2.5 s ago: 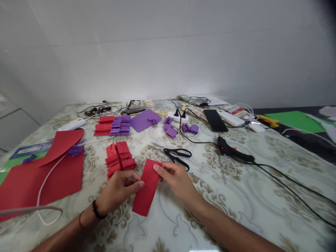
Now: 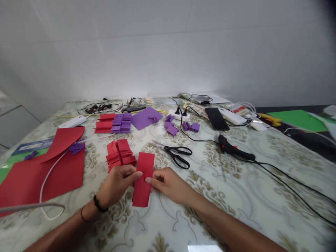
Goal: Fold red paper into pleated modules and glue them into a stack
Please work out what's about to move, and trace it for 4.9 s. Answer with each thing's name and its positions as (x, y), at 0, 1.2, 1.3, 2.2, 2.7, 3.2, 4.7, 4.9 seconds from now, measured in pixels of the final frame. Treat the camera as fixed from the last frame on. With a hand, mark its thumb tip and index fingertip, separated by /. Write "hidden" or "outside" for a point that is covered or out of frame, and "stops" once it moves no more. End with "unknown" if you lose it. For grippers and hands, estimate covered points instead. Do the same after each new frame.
red paper square: (143, 179) (140, 171) (140, 170) (138, 165) (142, 175) (144, 178) (149, 173) (149, 174)
left hand: (143, 173)/(137, 182) (138, 165)/(136, 174) (137, 164)/(135, 173) (137, 164)/(136, 173) (141, 171)/(138, 181) (143, 175)/(139, 185) (135, 166)/(137, 172) (131, 162)/(130, 174)
right hand: (143, 178)/(156, 189) (142, 183)/(152, 200) (142, 182)/(153, 199) (145, 180)/(154, 195) (145, 177)/(160, 192) (146, 175)/(159, 192) (153, 167)/(160, 187) (152, 168)/(159, 187)

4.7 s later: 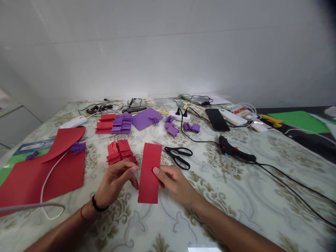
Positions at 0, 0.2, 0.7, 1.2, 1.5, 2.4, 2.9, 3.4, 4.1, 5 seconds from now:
red paper square: (150, 174) (149, 174) (148, 174) (145, 183) (144, 185) (143, 190) (143, 193) (142, 196) (143, 185) (140, 176)
left hand: (135, 167)/(137, 172) (132, 163)/(130, 174) (139, 166)/(138, 181) (144, 176)/(145, 186) (146, 177)/(145, 188) (148, 180)/(151, 190) (149, 183)/(145, 195) (149, 186)/(144, 198) (147, 176)/(147, 186) (141, 169)/(132, 182)
right hand: (153, 167)/(160, 187) (153, 168)/(159, 188) (152, 169)/(159, 187) (147, 175)/(157, 188) (145, 176)/(154, 185) (145, 176)/(156, 184) (150, 170)/(160, 179) (153, 166)/(160, 182) (149, 169)/(152, 176) (147, 179)/(153, 186)

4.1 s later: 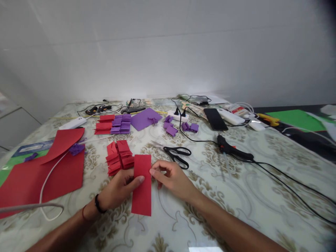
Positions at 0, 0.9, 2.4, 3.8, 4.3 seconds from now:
red paper square: (142, 185) (140, 176) (148, 186) (145, 180) (145, 185)
left hand: (146, 177)/(147, 186) (140, 170)/(132, 182) (143, 177)/(145, 176) (142, 176)/(144, 177) (140, 185)/(144, 187)
right hand: (148, 169)/(152, 176) (146, 179)/(152, 186) (154, 183)/(154, 183) (148, 176)/(148, 178) (148, 184)/(147, 188)

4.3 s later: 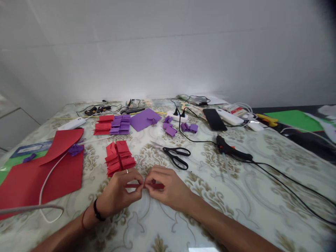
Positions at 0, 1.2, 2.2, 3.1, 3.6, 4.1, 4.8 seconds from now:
red paper square: (144, 186) (147, 185) (144, 179) (145, 180) (145, 181) (146, 185) (145, 179)
left hand: (139, 185)/(144, 188) (142, 181)/(144, 185) (143, 175)/(139, 182) (142, 179)/(140, 185) (142, 180)/(145, 183) (142, 182)/(145, 188) (142, 178)/(147, 181)
right hand: (147, 185)/(146, 188) (154, 182)/(153, 185) (147, 173)/(155, 178) (151, 171)/(149, 163) (152, 177)/(151, 180) (152, 183)/(150, 186) (149, 177)/(148, 179)

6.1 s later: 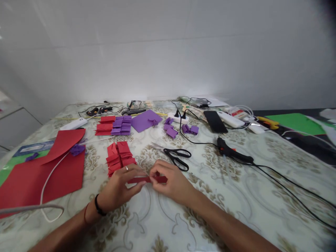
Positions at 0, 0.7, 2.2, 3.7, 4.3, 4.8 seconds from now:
red paper square: (147, 180) (142, 174) (141, 171) (144, 188) (145, 191) (146, 191)
left hand: (143, 180)/(147, 176) (136, 168)/(136, 176) (142, 178)/(139, 154) (141, 172)/(144, 173) (128, 170)/(141, 171) (140, 173)/(144, 169)
right hand: (154, 178)/(152, 181) (164, 156)/(162, 155) (144, 185)/(145, 166) (148, 172)/(147, 172) (158, 173)/(145, 171) (149, 173)/(145, 167)

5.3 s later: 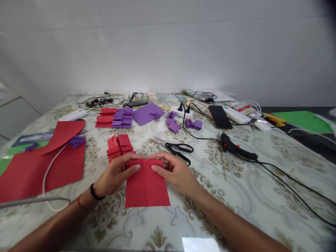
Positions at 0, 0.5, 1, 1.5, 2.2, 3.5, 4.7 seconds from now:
red paper square: (146, 183) (144, 182) (144, 186) (143, 189) (145, 196) (140, 187) (138, 181)
left hand: (142, 164)/(147, 160) (141, 165)/(140, 154) (144, 171)/(130, 177) (144, 175)/(128, 178) (147, 181)/(131, 183) unknown
right hand: (151, 166)/(149, 161) (151, 169)/(150, 162) (147, 172)/(151, 176) (145, 172)/(150, 179) (146, 172)/(148, 180) (146, 175)/(150, 183) (151, 166)/(156, 177)

